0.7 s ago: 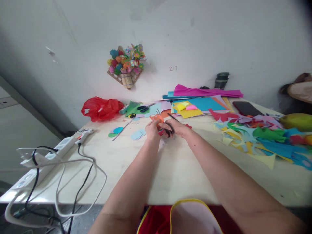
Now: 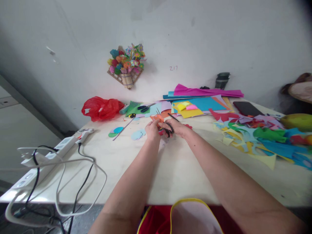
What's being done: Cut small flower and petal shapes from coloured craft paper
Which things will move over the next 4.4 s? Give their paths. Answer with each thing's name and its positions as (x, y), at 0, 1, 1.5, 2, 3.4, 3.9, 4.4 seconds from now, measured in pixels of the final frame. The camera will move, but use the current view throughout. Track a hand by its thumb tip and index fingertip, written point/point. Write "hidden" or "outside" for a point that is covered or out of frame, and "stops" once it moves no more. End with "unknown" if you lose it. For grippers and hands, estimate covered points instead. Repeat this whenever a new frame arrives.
black-handled scissors: (164, 123) (163, 123) (165, 123) (167, 123) (172, 115) stops
orange paper flower: (158, 119) (158, 119) (158, 119) (159, 120) (167, 127) (161, 121) (160, 120)
left hand: (160, 119)/(156, 123) (159, 119)/(155, 122) (159, 118)/(155, 122) (159, 119)/(154, 121) (169, 126)/(166, 126) (166, 122)/(163, 122) (167, 121)/(162, 123)
right hand: (156, 123)/(164, 129) (153, 123)/(162, 128) (154, 126)/(164, 128) (156, 128)/(165, 128) (169, 122)/(169, 117) stops

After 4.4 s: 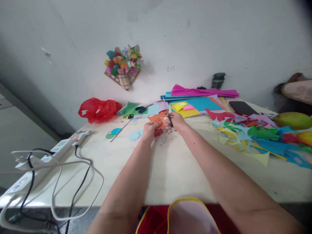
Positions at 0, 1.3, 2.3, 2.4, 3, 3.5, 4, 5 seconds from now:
black-handled scissors: (169, 116) (167, 124) stops
left hand: (164, 122)/(159, 124) (158, 119)/(154, 120) stops
right hand: (164, 121)/(166, 117) (161, 130)/(167, 130) stops

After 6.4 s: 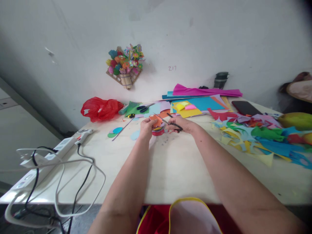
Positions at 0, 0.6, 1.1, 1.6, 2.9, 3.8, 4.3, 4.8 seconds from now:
black-handled scissors: (168, 124) (168, 122) (166, 122) (164, 122) (175, 115) (172, 115) (172, 117) (170, 121)
left hand: (158, 119)/(156, 120) (158, 119)/(156, 119) (158, 117)/(155, 120) (157, 118)/(154, 122) (162, 119)/(158, 120) (164, 122)/(161, 121) (162, 120)/(158, 119) (160, 120)/(157, 119)
right hand: (164, 130)/(169, 128) (163, 129)/(167, 128) (158, 127)/(166, 127) (154, 125)/(164, 126) (164, 117)/(171, 115) (166, 120)/(168, 116) (162, 118)/(169, 120) (163, 127)/(170, 128)

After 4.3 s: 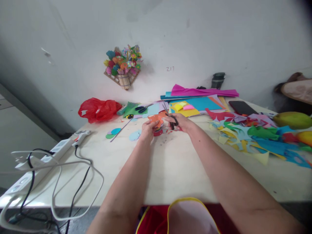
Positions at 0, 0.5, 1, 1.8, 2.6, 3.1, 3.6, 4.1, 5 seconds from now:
black-handled scissors: (170, 118) (169, 121) (168, 123) stops
right hand: (161, 119)/(167, 120) (161, 127)/(169, 128) (160, 129)/(168, 129) (160, 129)/(169, 129) (162, 130)/(169, 129) (163, 132)/(168, 130) (164, 132)/(168, 131) (163, 132)/(167, 131) (162, 130)/(167, 129)

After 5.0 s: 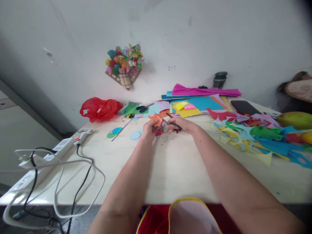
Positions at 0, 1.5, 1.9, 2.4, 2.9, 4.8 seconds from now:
orange paper flower: (156, 120) (157, 120) (158, 120) (157, 120) (157, 120) (164, 123)
left hand: (158, 120)/(156, 118) (158, 120)/(155, 119) (158, 121)/(155, 119) (158, 120)/(155, 119) (159, 121)/(153, 123) (167, 128)/(162, 126)
right hand: (163, 130)/(168, 129) (159, 129)/(164, 127) (159, 128)/(166, 127) (159, 128)/(166, 127) (162, 126)/(167, 126) (164, 120)/(171, 125)

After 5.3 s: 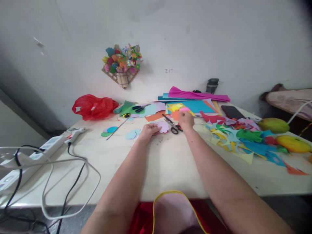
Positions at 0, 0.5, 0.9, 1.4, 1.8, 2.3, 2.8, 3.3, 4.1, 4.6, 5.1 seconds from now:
black-handled scissors: (172, 125) (172, 125) (170, 122) (171, 121) (173, 120) (176, 118) (176, 114) (171, 114) (168, 115) stops
lilac paper flower: (163, 127) (161, 125) (160, 123) (160, 121) (161, 121) (161, 119) (162, 120) (157, 122) stops
left hand: (164, 127)/(158, 129) (162, 125)/(156, 128) (160, 124)/(156, 125) (159, 123)/(156, 124) (160, 123)/(155, 127) (161, 123)/(159, 124) (159, 120)/(157, 116) (162, 123)/(160, 123) (161, 122)/(158, 124) stops
right hand: (181, 112)/(178, 117) (180, 118)/(179, 119) (175, 130)/(173, 125) (174, 126)/(173, 123) (168, 122)/(168, 122) (164, 114)/(167, 118) (167, 119)/(168, 114) (164, 121)/(166, 116) (164, 122)/(163, 116) (163, 123)/(164, 117) (162, 124)/(163, 117)

